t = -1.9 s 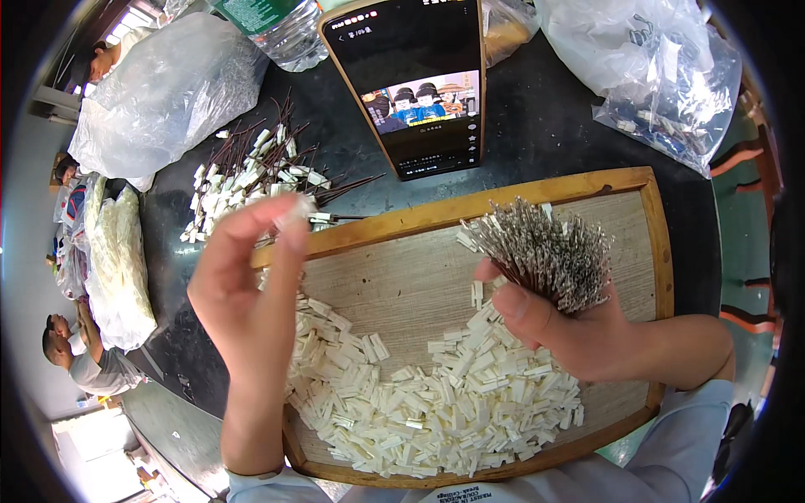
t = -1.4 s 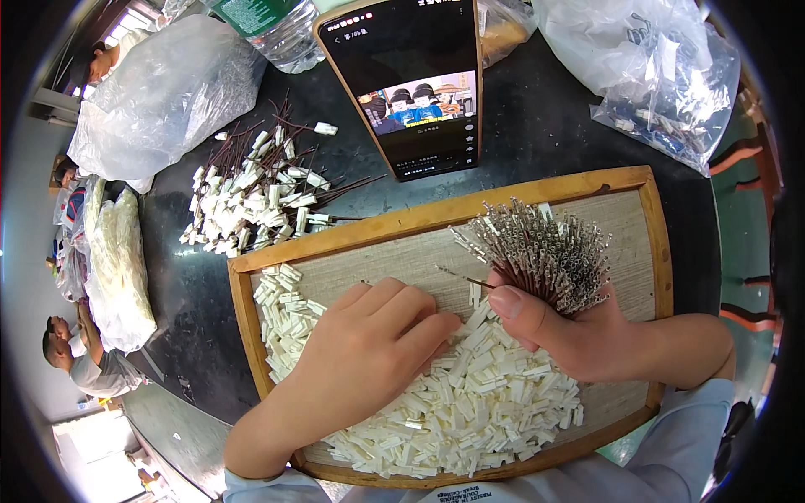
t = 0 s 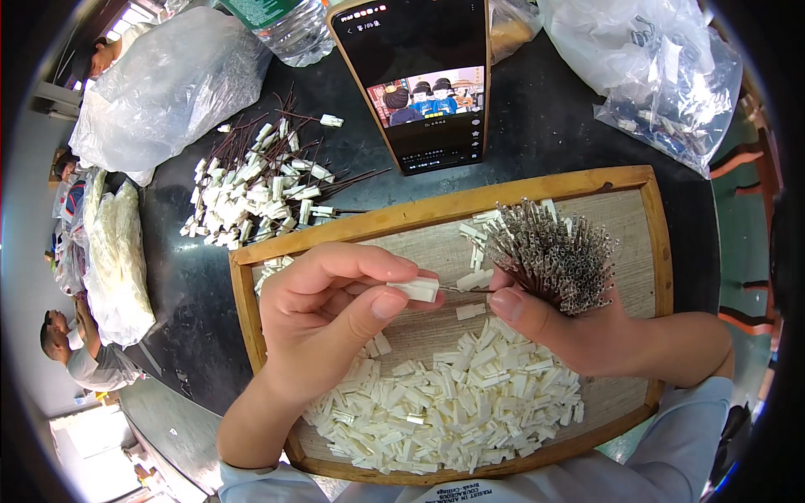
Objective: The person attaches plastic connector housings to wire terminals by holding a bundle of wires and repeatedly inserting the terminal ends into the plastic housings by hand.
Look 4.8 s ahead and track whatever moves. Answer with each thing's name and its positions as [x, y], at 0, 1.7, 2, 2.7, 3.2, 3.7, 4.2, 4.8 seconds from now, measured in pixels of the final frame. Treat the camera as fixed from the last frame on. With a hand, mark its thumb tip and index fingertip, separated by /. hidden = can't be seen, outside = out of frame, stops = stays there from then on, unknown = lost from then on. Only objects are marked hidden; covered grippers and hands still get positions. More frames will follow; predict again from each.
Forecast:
bundle of brown wires with metal terminals: [551, 259] [553, 260] [566, 266] [557, 271] [551, 283] [548, 251] [549, 261] [558, 268]
white plastic connector housing: hidden [410, 277] [409, 306] [425, 309] [435, 322] hidden hidden hidden
white plastic connector housing: hidden hidden hidden hidden hidden hidden [432, 278] [429, 309]
left hand: [395, 301]/[397, 267] [414, 302]/[409, 278] [422, 331]/[404, 285] [427, 333]/[431, 295] [436, 338]/[437, 301] [455, 328]/[480, 290] [423, 304]/[443, 265] [422, 328]/[431, 287]
right hand: [500, 302]/[495, 290] [501, 303]/[493, 287] [499, 317]/[494, 301] [495, 319]/[488, 299] [488, 326]/[473, 300] [512, 283]/[490, 276] [500, 305]/[488, 289] [504, 316]/[498, 295]

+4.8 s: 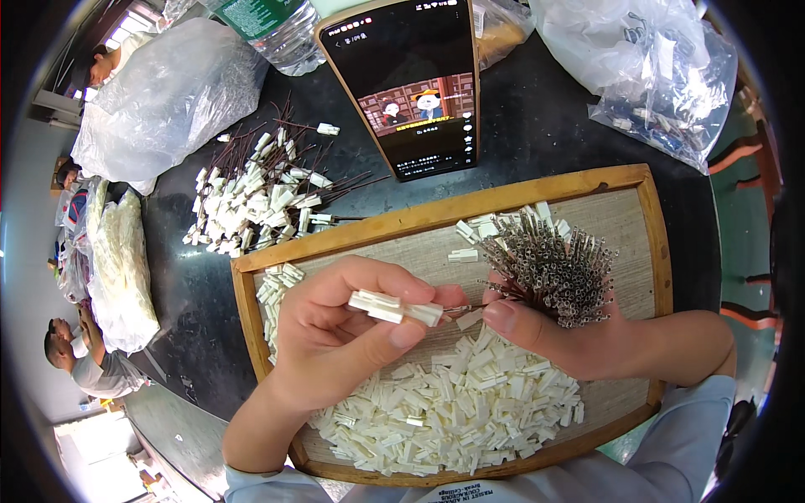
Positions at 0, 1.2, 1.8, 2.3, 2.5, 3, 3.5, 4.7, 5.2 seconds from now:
bundle of brown wires with metal terminals: [551, 270] [527, 289] [541, 275] [530, 291] [530, 293] [537, 293] [539, 297] [545, 246] [554, 251]
white plastic connector housing: [423, 313] [448, 324] hidden hidden hidden hidden hidden hidden hidden
white plastic connector housing: [376, 304] [402, 341] [376, 312] [410, 335] [409, 339] [440, 332] [436, 335] hidden hidden
left hand: [417, 332]/[424, 292] [426, 350]/[435, 314] [412, 330]/[414, 281] [436, 355]/[449, 314] [437, 358]/[450, 316] [453, 360]/[459, 307] [436, 363]/[437, 326] [340, 264]/[328, 218] [428, 317]/[435, 292]
right hand: [498, 319]/[491, 298] [487, 333]/[470, 314] [494, 320]/[483, 305] [488, 346]/[477, 321] [490, 347]/[477, 320] [492, 351]/[475, 314] [498, 349]/[483, 317] [507, 283]/[506, 291] [509, 286]/[498, 277]

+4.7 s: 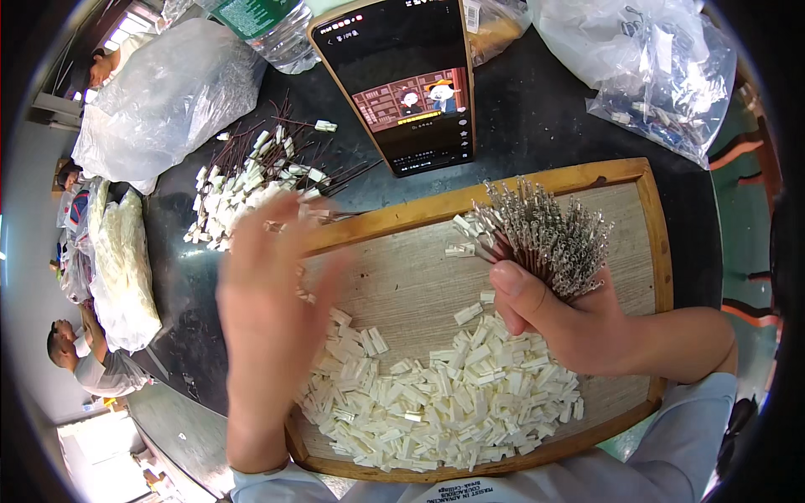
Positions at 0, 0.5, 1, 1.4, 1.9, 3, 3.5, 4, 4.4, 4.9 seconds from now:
bundle of brown wires with metal terminals: [541, 241] [550, 246] [546, 283] [538, 294] [525, 311] [548, 263] [546, 280] [524, 308] [562, 233] [548, 248]
white plastic connector housing: hidden hidden [406, 319] [426, 332] hidden hidden hidden hidden hidden hidden
white plastic connector housing: hidden hidden hidden hidden hidden [428, 293] [422, 320] [424, 327] hidden hidden
left hand: [332, 263]/[318, 217] [423, 315]/[429, 290] [412, 349]/[391, 284] [421, 358]/[403, 309] [423, 352]/[432, 328] [420, 315]/[433, 280] [421, 347]/[422, 306] [421, 333]/[417, 308] [428, 325]/[444, 270] [415, 307]/[435, 265]
right hand: [501, 280]/[501, 288] [503, 283]/[492, 274] [495, 341]/[489, 305] [490, 349]/[477, 307] [490, 360]/[470, 315] [491, 307]/[481, 284] [488, 332]/[476, 303] [477, 346]/[459, 309] [511, 274]/[501, 273] [500, 290]/[488, 284]

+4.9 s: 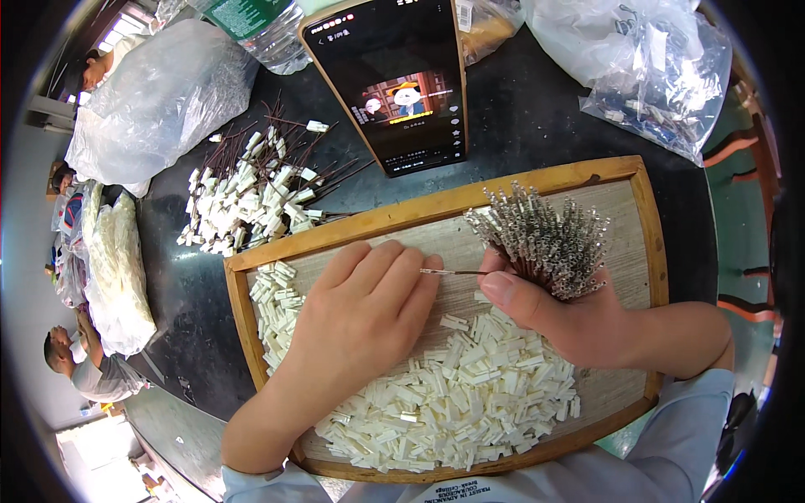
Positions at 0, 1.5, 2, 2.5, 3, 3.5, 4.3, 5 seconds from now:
bundle of brown wires with metal terminals: [543, 245] [531, 246] [545, 251] [546, 260] [543, 265] [540, 280] [536, 286] [572, 231]
white plastic connector housing: hidden hidden [446, 310] [406, 272] [369, 318] [383, 312] hidden hidden
left hand: [412, 304]/[432, 262] [321, 242]/[307, 206] [429, 326]/[440, 297] [396, 286]/[396, 256] [392, 339]/[375, 301] [420, 343]/[395, 275] [419, 351]/[402, 334] [374, 363]/[381, 336]
right hand: [496, 286]/[485, 280] [489, 287]/[488, 290] [489, 293]/[483, 281] [480, 313]/[476, 293] [484, 322]/[479, 298] [479, 334]/[477, 313] [482, 345]/[468, 315] [516, 248]/[496, 278]

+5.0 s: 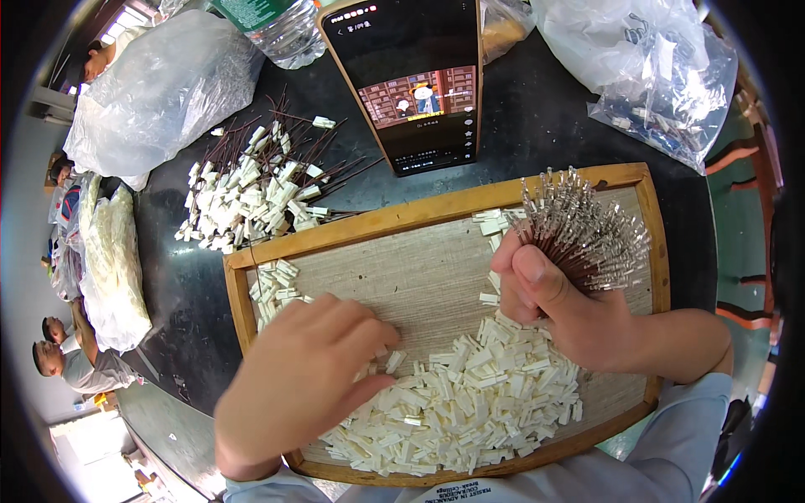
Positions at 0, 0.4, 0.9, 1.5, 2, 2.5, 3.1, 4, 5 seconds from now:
bundle of brown wires with metal terminals: [581, 236] [549, 259] [547, 273] [544, 290] [541, 314] [529, 263] [547, 274] [538, 302] [531, 255]
white plastic connector housing: hidden [407, 301] [411, 318] [438, 328] [446, 336] hidden hidden hidden hidden
white plastic connector housing: hidden hidden hidden hidden hidden [389, 302] [417, 322] hidden hidden
left hand: [376, 368]/[384, 340] [397, 313]/[412, 281] [413, 337]/[411, 268] [427, 344]/[432, 311] [427, 351]/[435, 330] [328, 286]/[335, 259] [411, 335]/[413, 303] [437, 362]/[452, 333] [376, 362]/[389, 347]
right hand: [526, 253]/[504, 283] [496, 299]/[491, 288] [487, 328]/[480, 302] [488, 341]/[471, 307] [491, 358]/[479, 328] [485, 313]/[478, 298] [488, 327]/[483, 311] [485, 354]/[475, 321] [492, 306]/[484, 311]

